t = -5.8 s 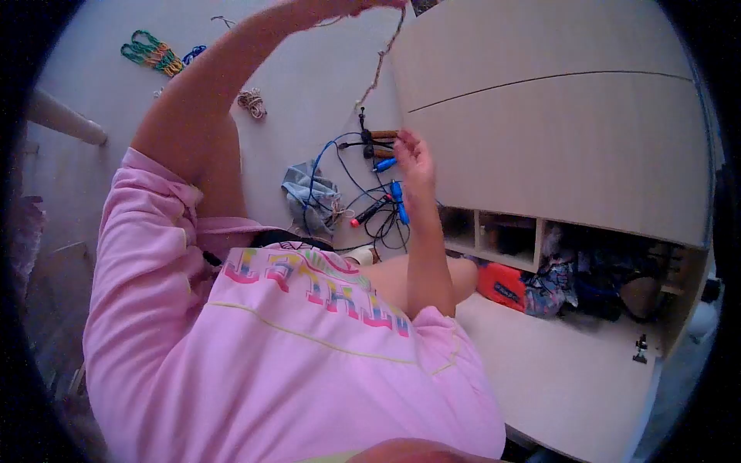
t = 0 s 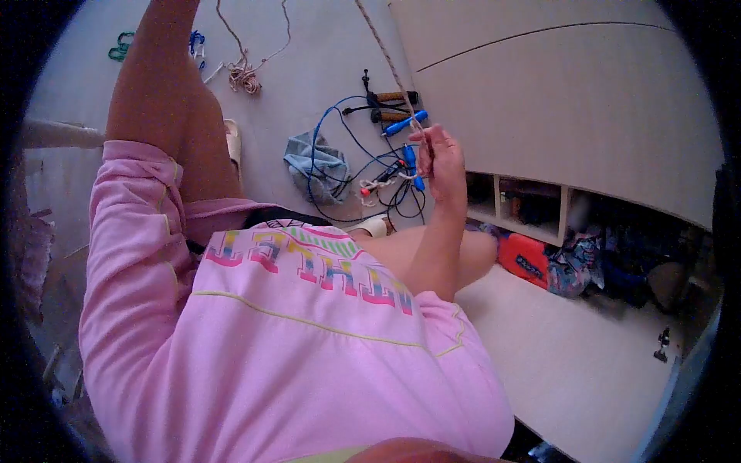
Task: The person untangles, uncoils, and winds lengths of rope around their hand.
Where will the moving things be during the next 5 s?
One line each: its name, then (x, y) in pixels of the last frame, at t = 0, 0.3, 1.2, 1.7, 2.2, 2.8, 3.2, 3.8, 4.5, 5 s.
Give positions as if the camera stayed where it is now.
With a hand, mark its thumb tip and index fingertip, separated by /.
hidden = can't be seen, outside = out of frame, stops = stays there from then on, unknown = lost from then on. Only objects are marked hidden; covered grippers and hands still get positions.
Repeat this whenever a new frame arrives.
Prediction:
long beige speckled rope: hidden hidden (412, 53) hidden hidden (406, 53) (405, 34) (409, 29) (415, 22) (421, 59)

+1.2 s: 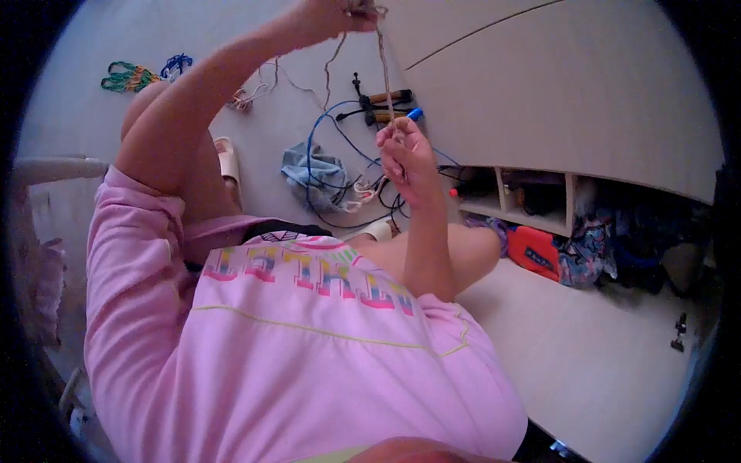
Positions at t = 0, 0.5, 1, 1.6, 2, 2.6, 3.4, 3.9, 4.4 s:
long beige speckled rope: (382, 52) hidden hidden (379, 53) (374, 33) (377, 28) (381, 19) (393, 57) (403, 96)

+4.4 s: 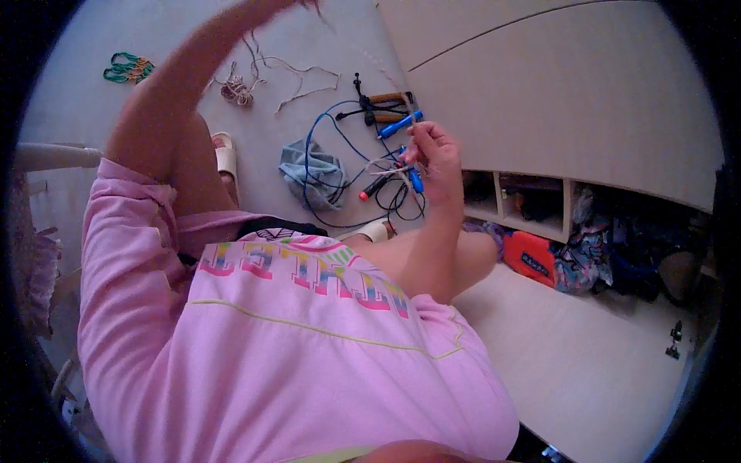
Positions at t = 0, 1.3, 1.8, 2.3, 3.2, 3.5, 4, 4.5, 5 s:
long beige speckled rope: (403, 95) hidden hidden (243, 15) (446, 108) (440, 30) (446, 49) (441, 35) (434, 30)

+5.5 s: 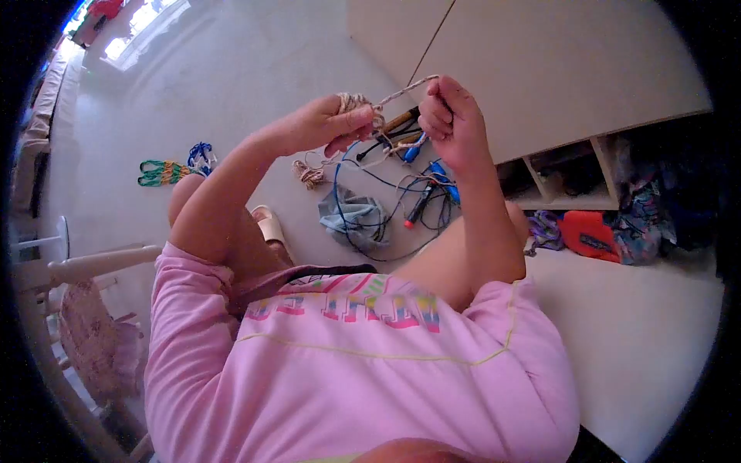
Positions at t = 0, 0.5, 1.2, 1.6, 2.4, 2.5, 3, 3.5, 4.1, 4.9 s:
long beige speckled rope: (359, 110) (279, 45) (302, 54) (293, 47) (289, 61) (279, 64) (269, 68) (280, 30) (358, 112) (478, 36)
left hand: (371, 107)/(360, 134) (306, 59)/(304, 50) (334, 75)/(331, 61) (332, 61)/(329, 50) (255, 21)/(253, 19) (232, 16)/(225, 20) (160, 32)/(164, 36) (145, 58)/(146, 53) (382, 127)/(396, 112) (138, 71)/(137, 64)
right hand: (454, 77)/(434, 94) (413, 109)/(416, 102) (349, 141)/(362, 102) (356, 114)/(353, 117) (346, 127)/(348, 137) (348, 127)/(351, 139) (372, 118)/(375, 131) (544, 80)/(534, 76) (431, 76)/(412, 93) (541, 79)/(541, 88)

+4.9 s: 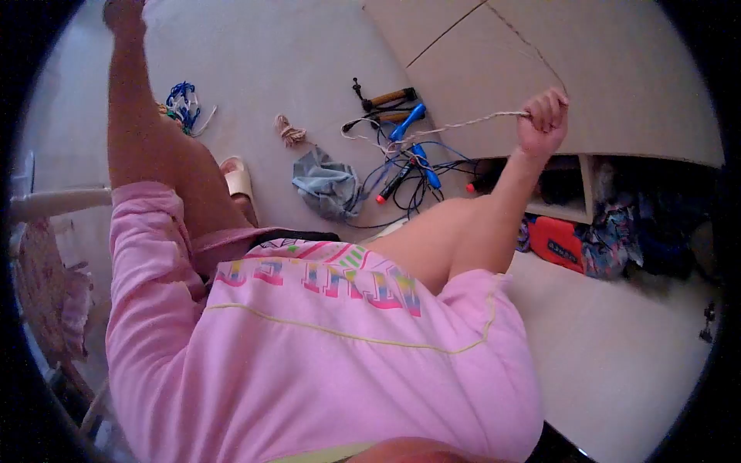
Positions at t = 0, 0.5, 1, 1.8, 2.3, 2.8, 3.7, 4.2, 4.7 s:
long beige speckled rope: (521, 38) (359, 39) (305, 24) outside outside (227, 7) (212, 23) (225, 27) (282, 17)
left hand: outside (375, 56)/(387, 40) unknown
right hand: (560, 93)/(559, 101) (408, 69)/(398, 85) (388, 78)/(390, 75) (466, 85)/(459, 97) (303, 130)/(317, 78) (317, 122)/(317, 124) (381, 110)/(381, 123) (413, 106)/(414, 113) (442, 86)/(436, 103)

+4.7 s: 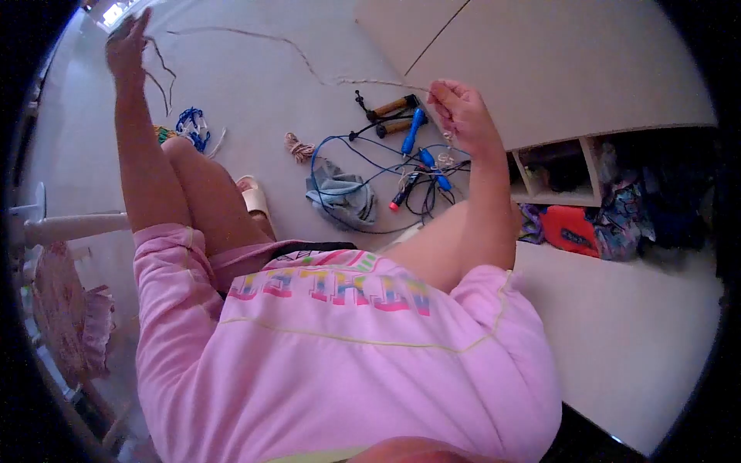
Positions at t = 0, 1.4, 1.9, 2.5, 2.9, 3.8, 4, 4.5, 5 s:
long beige speckled rope: (278, 38) (316, 35) (290, 33) (262, 42) (373, 88) (340, 23) (337, 27) (347, 39) (372, 38)
left hand: (150, 15)/(147, 14) outside (113, 31)/(119, 26) (119, 43)/(104, 46) (162, 17)/(157, 0) outside/(280, 7) outside/(260, 4) outside outside
right hand: (433, 83)/(430, 101) (415, 88)/(411, 103) (434, 91)/(432, 99) (434, 87)/(437, 103) (434, 83)/(431, 95) (411, 77)/(404, 89) (409, 82)/(405, 94) (413, 82)/(411, 94) (433, 75)/(428, 88)

